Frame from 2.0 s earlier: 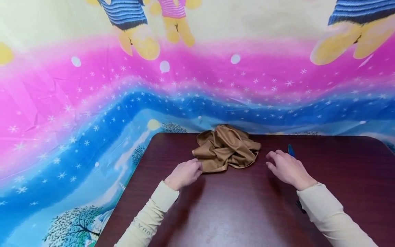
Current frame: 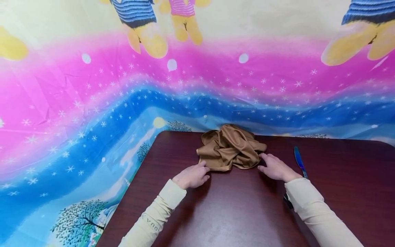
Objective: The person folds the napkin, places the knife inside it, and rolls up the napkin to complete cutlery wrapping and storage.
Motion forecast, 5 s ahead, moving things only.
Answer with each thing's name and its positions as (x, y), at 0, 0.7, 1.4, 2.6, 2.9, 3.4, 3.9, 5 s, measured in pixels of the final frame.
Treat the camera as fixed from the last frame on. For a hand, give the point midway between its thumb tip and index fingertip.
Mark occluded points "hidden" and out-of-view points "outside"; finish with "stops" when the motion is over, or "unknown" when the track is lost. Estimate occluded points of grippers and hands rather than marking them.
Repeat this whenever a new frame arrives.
brown satin napkin: (232, 148) (234, 148) (237, 157) (241, 174) (240, 174) (240, 174) (238, 186) (239, 193)
left hand: (210, 176) (201, 167) (197, 170) (199, 186) (198, 170) (198, 170) (191, 173) (202, 172)
right hand: (260, 162) (274, 159) (284, 174) unknown

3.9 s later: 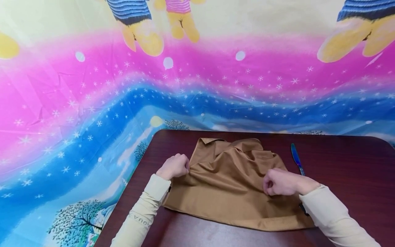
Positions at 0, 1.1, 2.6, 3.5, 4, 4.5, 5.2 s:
brown satin napkin: (236, 184) (236, 190) (237, 194) (237, 194) (238, 187) stops
left hand: (188, 172) (200, 170) (205, 160) (196, 157) (197, 150) (195, 167) (196, 155)
right hand: (270, 194) (276, 171) (284, 166) (282, 154) (282, 158) (277, 177) (281, 181)

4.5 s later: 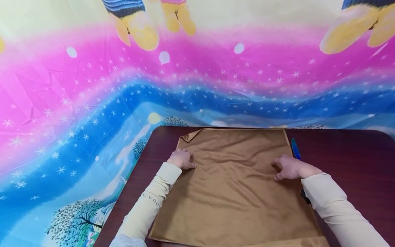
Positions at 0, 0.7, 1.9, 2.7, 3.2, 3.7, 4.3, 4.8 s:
left hand: (195, 164) (195, 152) (202, 165) (201, 183) (195, 192) (191, 203) (185, 215) (185, 215)
right hand: (277, 173) (282, 177) (277, 179) (276, 188) (276, 196) (276, 201) (278, 211) (278, 211)

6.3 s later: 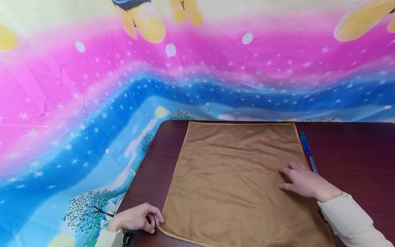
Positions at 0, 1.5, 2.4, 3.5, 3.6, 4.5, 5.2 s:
left hand: (160, 229) (169, 225) (177, 215) (188, 197) (189, 195) (198, 182) (205, 176)
right hand: (281, 181) (272, 176) stops

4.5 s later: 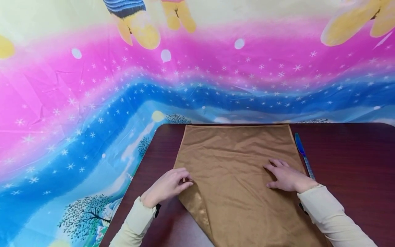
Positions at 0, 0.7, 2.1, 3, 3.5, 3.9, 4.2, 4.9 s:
brown satin napkin: (239, 181) (240, 181) (241, 180) (243, 180) (244, 180) (245, 179) stops
left hand: (194, 185) (201, 179) (219, 162) (228, 156) (230, 153) (231, 152) (231, 152) (219, 157)

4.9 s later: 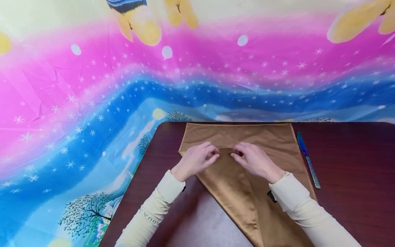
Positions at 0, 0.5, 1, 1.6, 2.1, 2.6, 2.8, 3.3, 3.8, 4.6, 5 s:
brown satin napkin: (249, 178) (252, 177) (253, 175) (256, 173) (258, 172) (260, 171) (261, 170) (263, 169) (266, 168) (270, 165) (271, 164)
left hand: (220, 156) (212, 186) (215, 190) (220, 190) (226, 186) (229, 185) (229, 185) (232, 184) (235, 184) (239, 181) (241, 180)
right hand: (235, 155) (238, 151) (243, 150) (251, 144) (256, 141) (261, 138) (263, 137) (268, 133) (274, 129) (281, 124) (283, 122)

